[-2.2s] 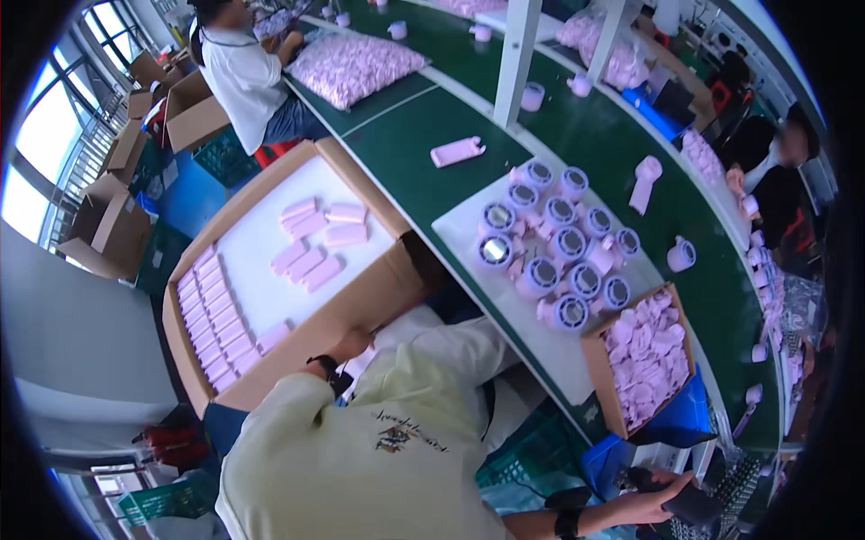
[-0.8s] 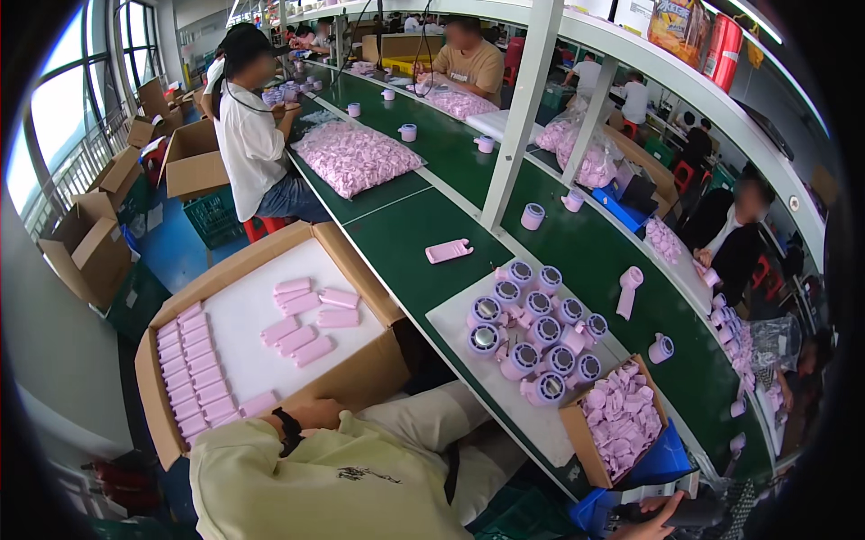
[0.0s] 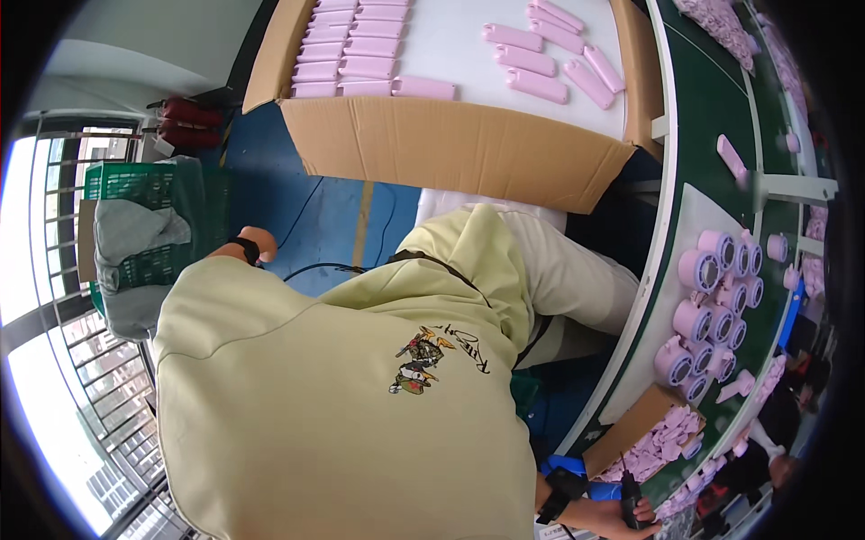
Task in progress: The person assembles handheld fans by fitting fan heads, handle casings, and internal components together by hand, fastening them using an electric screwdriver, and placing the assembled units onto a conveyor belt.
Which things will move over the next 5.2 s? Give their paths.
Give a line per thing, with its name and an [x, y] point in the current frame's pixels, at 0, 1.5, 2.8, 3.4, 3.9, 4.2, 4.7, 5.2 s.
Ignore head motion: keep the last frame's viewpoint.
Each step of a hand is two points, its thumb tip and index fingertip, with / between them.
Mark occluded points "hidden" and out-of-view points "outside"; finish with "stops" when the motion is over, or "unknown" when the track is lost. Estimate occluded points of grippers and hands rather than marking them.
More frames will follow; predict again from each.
pink handle casing: [731, 159] [722, 147] [731, 233] [663, 279] [577, 304] [587, 318] [663, 369] [684, 360]
pink and purple fan head: [741, 460] [741, 460] [649, 459] [760, 453] [636, 379] [632, 376] [688, 393] [724, 360]
black electric screwdriver: [630, 499] outside stops
left hand: [270, 248]/[261, 255] [726, 171]/[728, 144] [741, 234]/[720, 240] [695, 323]/[662, 314] [594, 362]/[574, 342] [593, 367]/[572, 346] [619, 373]/[642, 387] [681, 358]/[682, 363]
right hand: [659, 530]/[650, 525] outside [651, 460]/[658, 470] [746, 459]/[758, 464] [590, 394]/[629, 391] [590, 396]/[625, 391] [655, 384]/[682, 378] [650, 377]/[666, 377]

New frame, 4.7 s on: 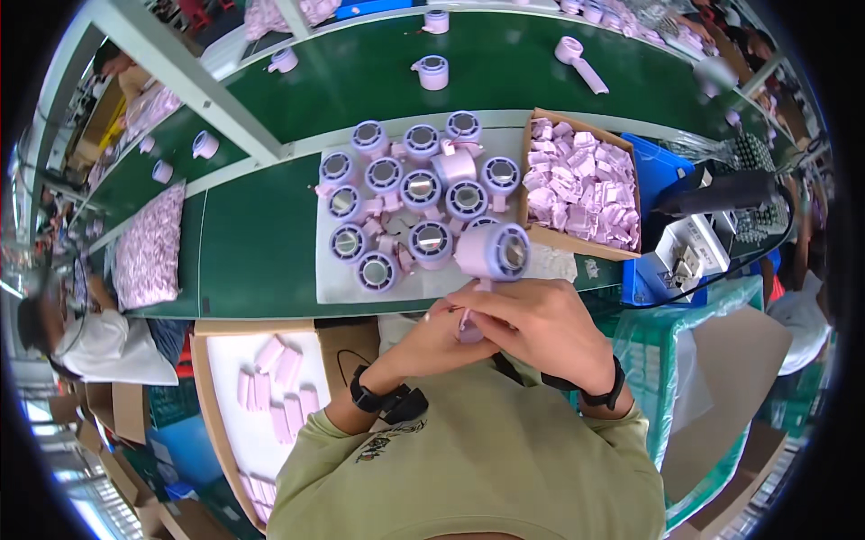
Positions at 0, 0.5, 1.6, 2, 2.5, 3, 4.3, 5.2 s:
pink handle casing: [470, 321] [454, 288] [513, 254] [490, 255] [497, 299] [483, 333] [514, 345] [525, 338]
pink and purple fan head: [492, 251] [430, 220] [461, 201] [446, 203] [437, 200] [436, 223] [474, 240] [427, 308]
left hand: [495, 344]/[504, 305] [458, 281]/[471, 242] [504, 269]/[506, 236] [494, 270]/[494, 237] [472, 262]/[499, 243] [469, 293]/[494, 266] [513, 335]/[537, 289] [528, 347]/[545, 282]
right hand: [488, 323]/[469, 302] [488, 316]/[479, 307] [525, 244]/[546, 234] [512, 259]/[519, 241] [512, 290]/[515, 264] [497, 316]/[494, 300] [532, 330]/[549, 311] [506, 349]/[487, 327]

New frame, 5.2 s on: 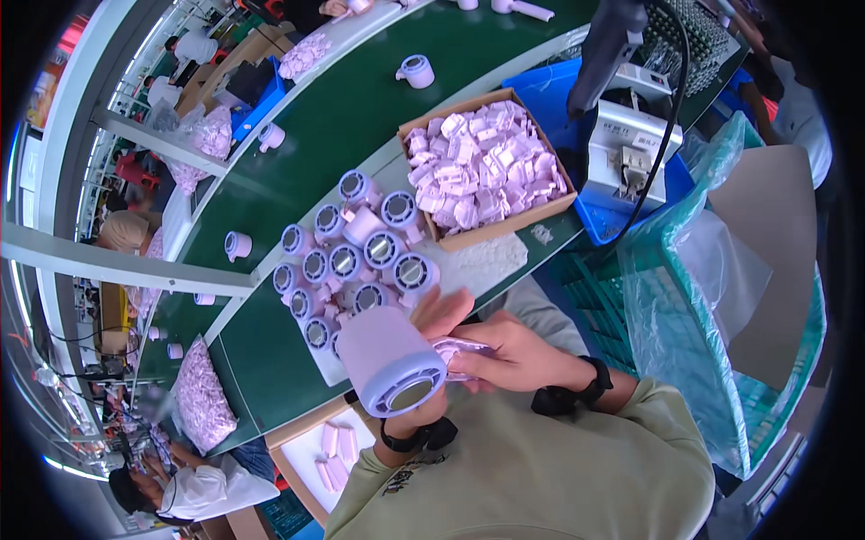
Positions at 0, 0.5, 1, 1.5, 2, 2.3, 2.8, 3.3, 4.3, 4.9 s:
pink handle casing: [459, 359] [405, 322] [436, 323] [475, 340] [511, 335] [532, 325] [533, 334] [527, 338] [396, 73] [396, 73]
pink and purple fan head: [391, 362] [315, 305] [346, 284] [443, 262] [486, 250] [483, 243] [483, 249] [472, 247] [359, 95] [359, 95]
black electric screwdriver: [604, 54] [604, 54] [660, 149] [731, 174] [708, 176] [635, 281] [571, 301] [563, 309] [677, 117] [677, 117]
left hand: [444, 374]/[452, 299] [338, 309]/[371, 292] [376, 262]/[403, 257] [463, 283]/[480, 300] [522, 271]/[537, 299] [521, 255]/[545, 273] [526, 266]/[546, 285] [521, 270]/[539, 283] [283, 160]/[306, 149] [318, 506]/[324, 501]
right hand: [452, 374]/[430, 361] [563, 168]/[629, 118] [682, 86]/[710, 55] [721, 126]/[709, 144] [710, 126]/[695, 143] [767, 282]/[710, 262] [711, 311]/[637, 278] [700, 348]/[637, 308] [678, 183]/[701, 182] [466, 27]/[460, 22]

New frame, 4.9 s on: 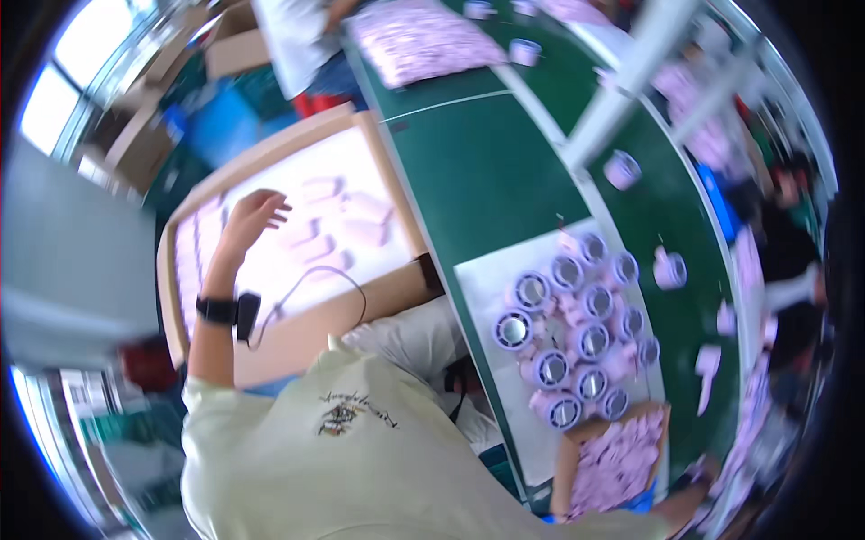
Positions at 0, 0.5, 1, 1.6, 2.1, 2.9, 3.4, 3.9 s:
pink and purple fan head: hidden hidden hidden [529, 427] [533, 430] [589, 425] [584, 424] [562, 404]
pink handle casing: hidden [331, 269] [332, 268] [357, 217] [518, 166] [529, 425] [523, 430] [469, 454]
pink handle casing: hidden [318, 256] [321, 254] [344, 213] [538, 182] [554, 187] stops
left hand: [281, 200]/[286, 201] [314, 283]/[316, 245] [326, 283]/[333, 240] [352, 239]/[356, 209] [534, 187]/[531, 158] [554, 386]/[550, 396] [525, 419]/[530, 412] [496, 454]/[498, 462]
right hand: [712, 424]/[717, 417] [740, 433]/[753, 414] unknown

